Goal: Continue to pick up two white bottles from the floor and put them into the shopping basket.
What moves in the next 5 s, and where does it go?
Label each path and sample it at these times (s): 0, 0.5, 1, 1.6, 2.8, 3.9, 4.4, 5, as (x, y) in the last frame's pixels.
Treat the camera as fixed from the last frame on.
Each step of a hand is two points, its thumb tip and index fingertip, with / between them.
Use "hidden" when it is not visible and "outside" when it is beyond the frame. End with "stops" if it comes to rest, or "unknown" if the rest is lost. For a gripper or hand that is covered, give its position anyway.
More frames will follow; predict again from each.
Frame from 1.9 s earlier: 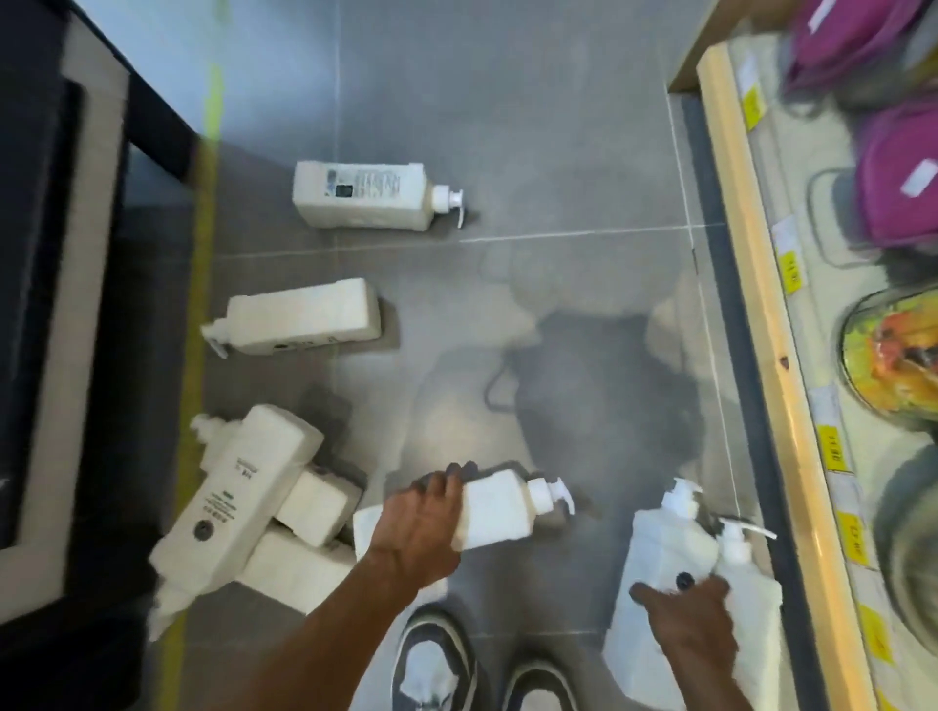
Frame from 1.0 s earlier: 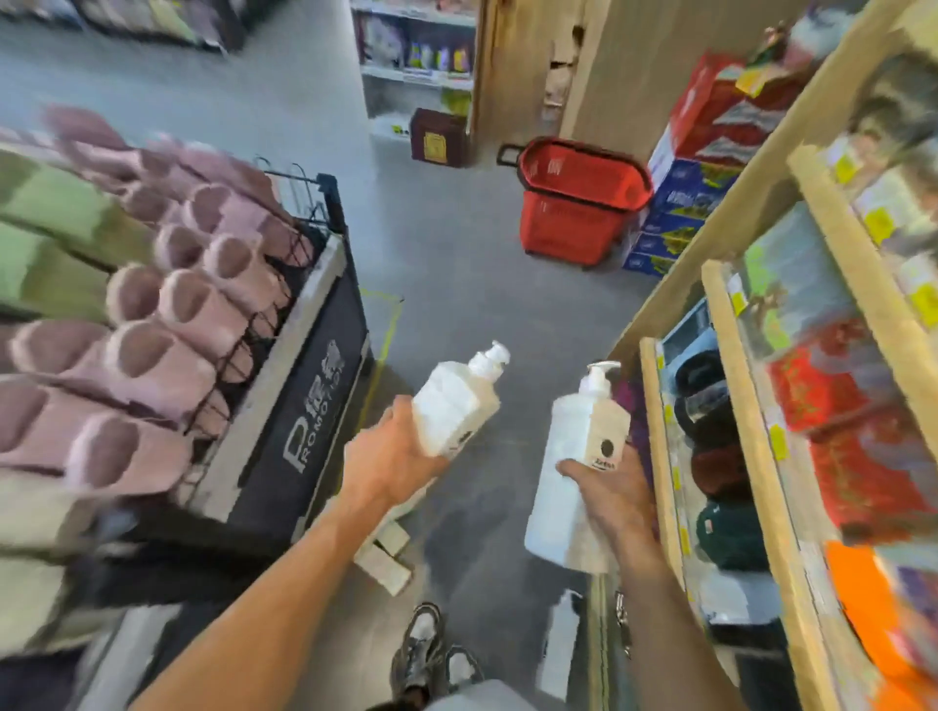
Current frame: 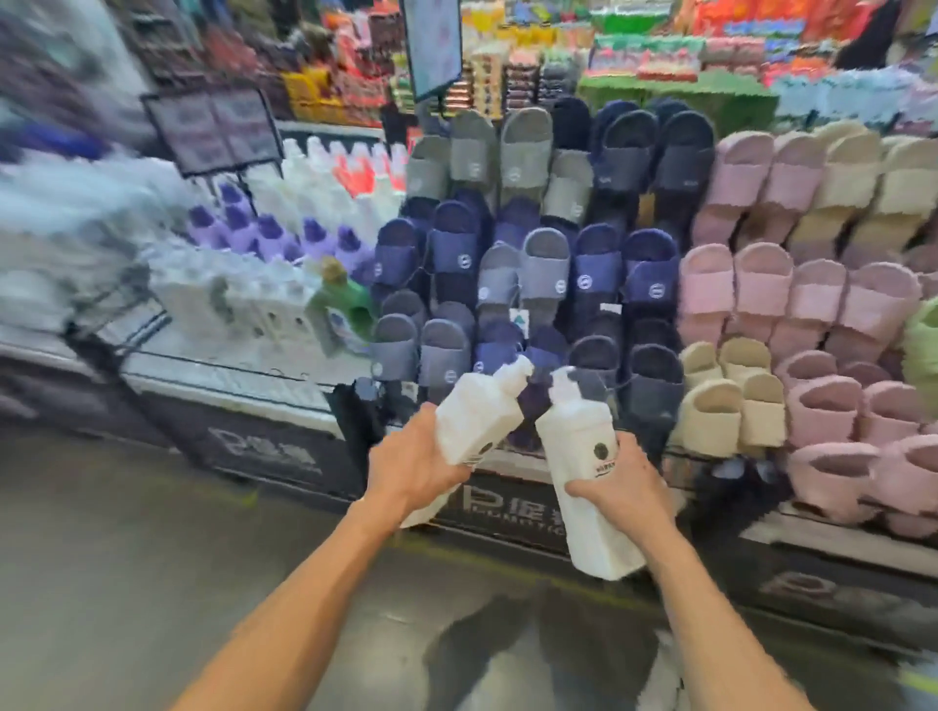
white pump bottle: (463, 437) (164, 464) outside outside outside outside outside outside
white pump bottle: (589, 481) (282, 421) (147, 406) outside outside outside outside outside
left hand: (470, 465)/(435, 430) (176, 479)/(114, 468) (15, 466)/outside outside outside outside outside outside
right hand: (564, 486)/(601, 449) (245, 440)/(279, 394) (117, 418)/(130, 375) outside outside outside outside outside

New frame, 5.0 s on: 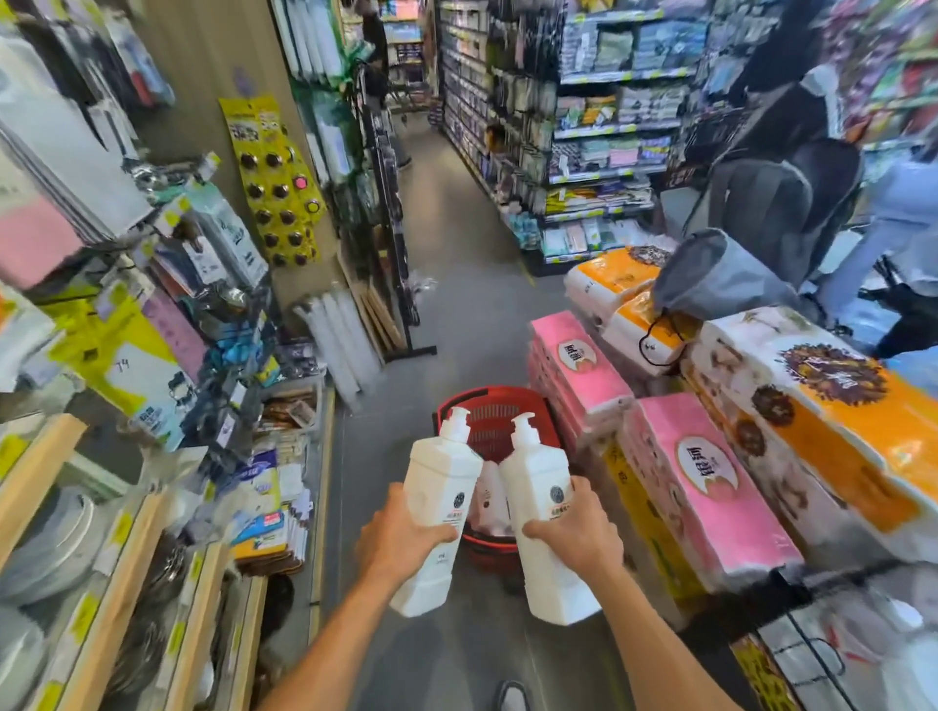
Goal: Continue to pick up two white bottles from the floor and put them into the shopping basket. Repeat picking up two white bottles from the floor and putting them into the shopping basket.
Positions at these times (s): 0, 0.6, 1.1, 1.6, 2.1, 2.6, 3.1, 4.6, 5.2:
white pump bottle: (435, 516) (435, 423) (444, 425) (485, 461) (509, 481) (509, 487) (509, 487) hidden hidden
white pump bottle: (547, 525) (516, 425) (527, 429) (535, 459) (537, 465) (539, 473) (539, 473) hidden hidden
left hand: (457, 531)/(414, 501) (454, 419)/(421, 407) (459, 412)/(435, 409) (499, 447)/(476, 444) (502, 471)/(492, 466) (504, 386)/(504, 374) (560, 346)/(579, 328) unknown
right hand: (520, 526)/(564, 489) (498, 416)/(532, 395) (508, 417)/(538, 408) (522, 448)/(547, 441) (541, 469)/(553, 459) (547, 401)/(560, 392) (624, 391)/(658, 384) unknown

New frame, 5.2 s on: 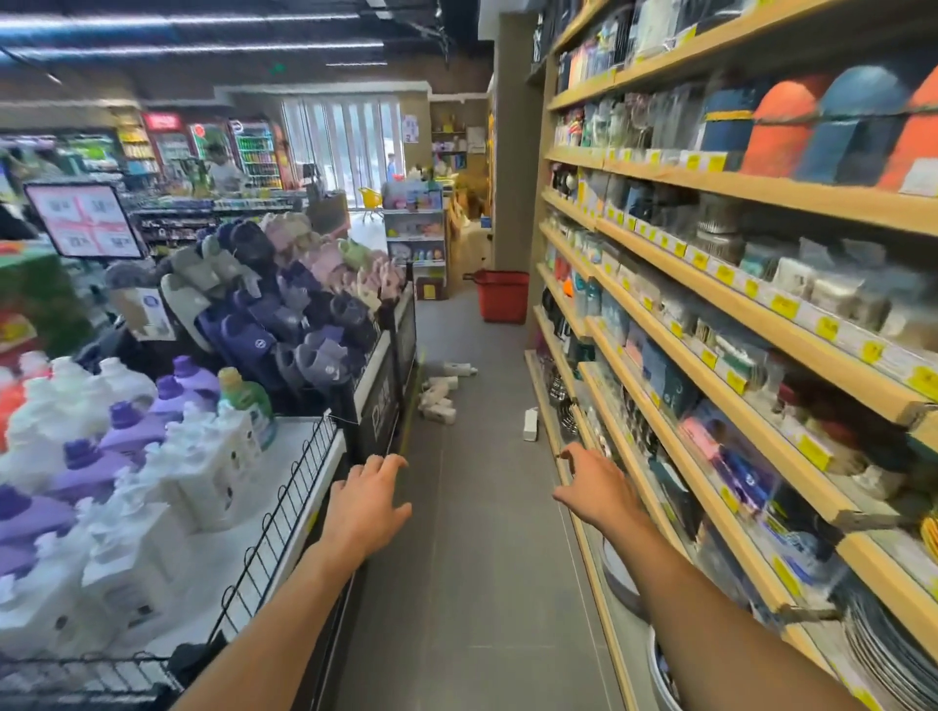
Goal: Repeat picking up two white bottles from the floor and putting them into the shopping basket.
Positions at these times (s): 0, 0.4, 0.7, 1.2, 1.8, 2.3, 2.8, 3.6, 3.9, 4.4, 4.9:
left hand: (410, 502)/(405, 462) (418, 441)/(413, 414) (409, 386)/(405, 364) (437, 348)/(435, 329) (454, 323)/(453, 308) (448, 300)/(446, 287) (452, 289)/(450, 280) (442, 276)/(439, 267) (439, 275)/(437, 267) (443, 275)/(441, 269) (434, 285)/(432, 280)
right hand: (553, 489)/(560, 456) (536, 428)/(541, 404) (511, 388)/(517, 369) (511, 352)/(524, 339) (520, 321)/(531, 312) (507, 299)/(516, 292) (507, 289)/(516, 284) (497, 277)/(505, 273) (491, 277)/(499, 274) (491, 274)/(497, 273) (471, 285)/(477, 285)

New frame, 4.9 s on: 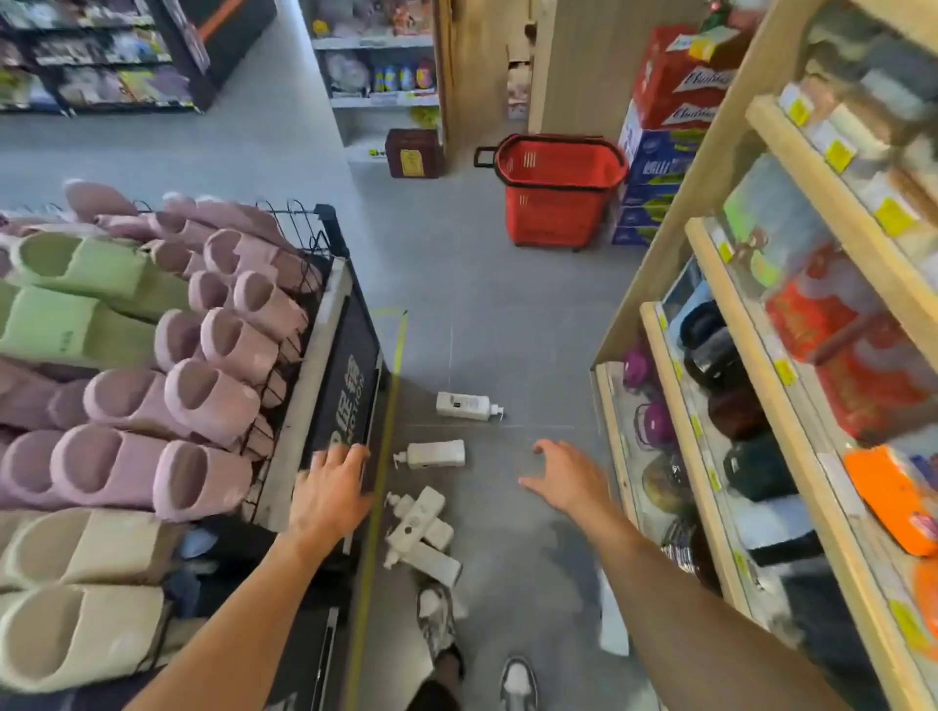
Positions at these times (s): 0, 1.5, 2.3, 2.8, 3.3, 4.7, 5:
white pump bottle: (415, 522) (415, 500) (333, 407) (158, 526) outside hidden hidden
white pump bottle: (429, 561) (432, 558) (457, 426) (311, 395) outside hidden hidden
left hand: (373, 491)/(365, 448) (423, 514)/(408, 491) (360, 403)/(316, 394) (184, 481)/(81, 519) unknown
right hand: (519, 479)/(535, 449) (418, 570)/(427, 540) (439, 436)/(467, 422) (306, 418)/(310, 371) outside unknown

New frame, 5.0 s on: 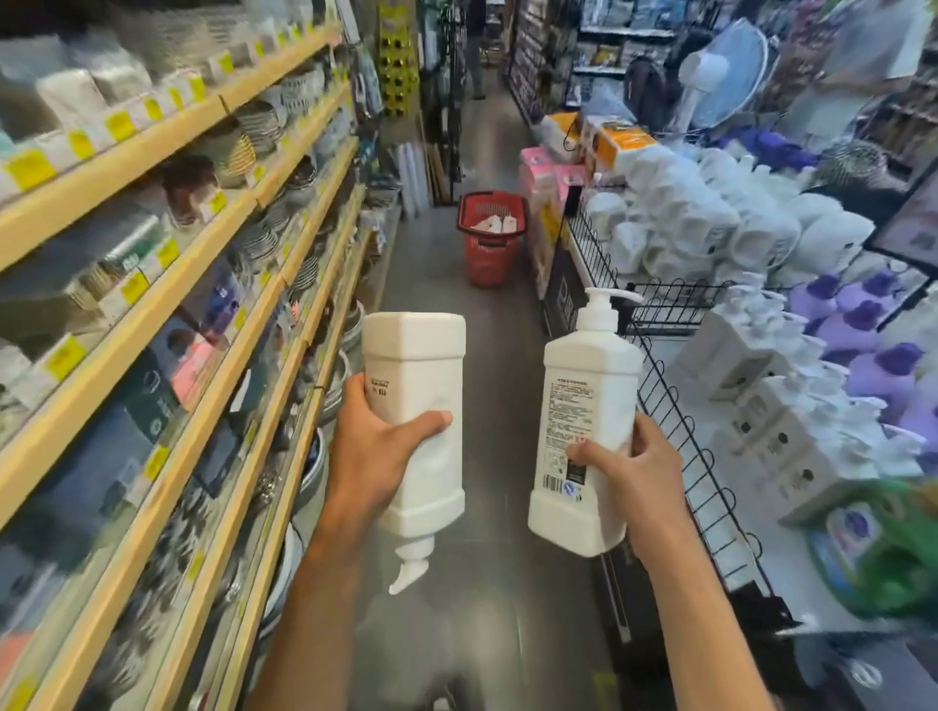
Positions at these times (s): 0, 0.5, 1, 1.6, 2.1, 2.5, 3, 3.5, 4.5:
white pump bottle: (415, 432) (404, 316) (412, 237) (389, 187) (408, 144) (412, 124) (401, 104) (420, 92) (431, 80)
white pump bottle: (586, 435) (536, 322) (522, 252) (484, 195) (485, 157) (477, 142) (462, 123) (473, 114) (478, 103)
left hand: (447, 416)/(394, 376) (426, 302)/(388, 280) (432, 223)/(399, 214) (403, 183)/(382, 167) (425, 138)/(403, 127) (424, 117)/(407, 112) (414, 98)/(397, 93) (429, 86)/(416, 83) (438, 75)/(429, 75)
right hand: (569, 458)/(596, 422) (523, 334)/(546, 310) (513, 259)/(531, 242) (474, 201)/(493, 187) (476, 161)/(492, 150) (470, 146)/(484, 134) (455, 125)/(469, 117) (465, 114)/(480, 112) (471, 104)/(484, 102)

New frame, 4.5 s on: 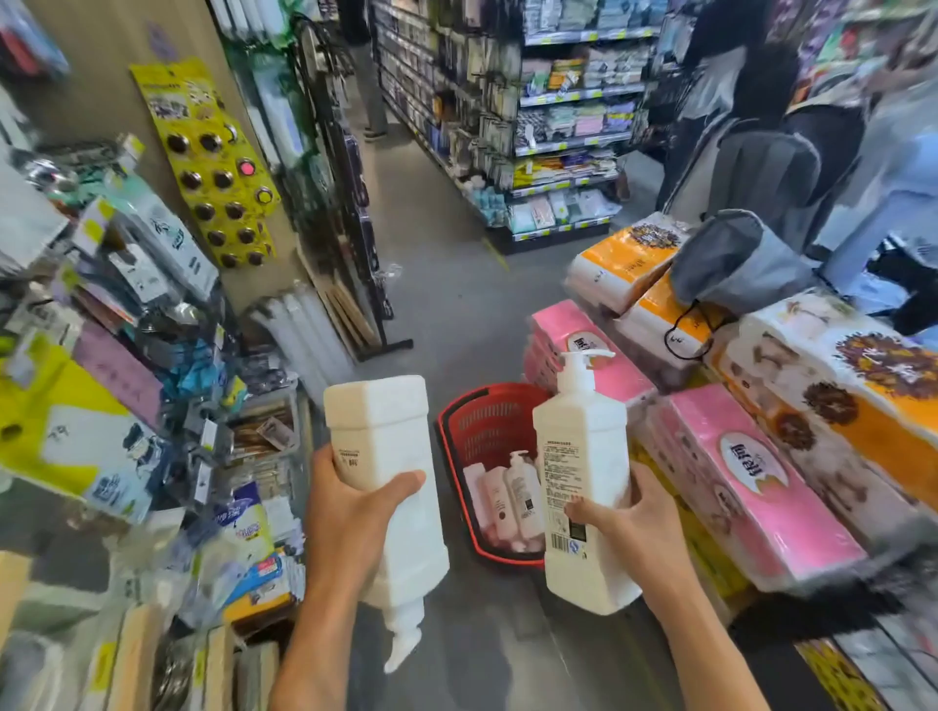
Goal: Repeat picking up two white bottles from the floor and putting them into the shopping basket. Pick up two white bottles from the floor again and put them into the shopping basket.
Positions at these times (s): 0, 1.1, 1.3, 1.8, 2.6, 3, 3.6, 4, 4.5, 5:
white pump bottle: (388, 498) (500, 306) (499, 289) (504, 357) (497, 441) (508, 421) hidden hidden hidden hidden
white pump bottle: (585, 493) (605, 373) (581, 366) (541, 431) (503, 489) (506, 478) (503, 479) (503, 479) (503, 479) hidden
left hand: (420, 478)/(365, 447) (520, 304)/(503, 289) (518, 291)/(507, 271) (517, 362)/(517, 342) (509, 447)/(505, 429) (509, 429)/(516, 422) (533, 396)/(543, 385) (541, 365)/(556, 353) (580, 396)/(612, 386) (640, 639)/(712, 677)
right hand: (567, 511)/(600, 471) (585, 368)/(624, 360) (560, 354)/(601, 354) (524, 413)/(559, 423) (486, 467)/(513, 486) (499, 459)/(521, 478) (520, 426)/(546, 438) (530, 387)/(553, 396) (556, 424)/(581, 443) (613, 703)/outside

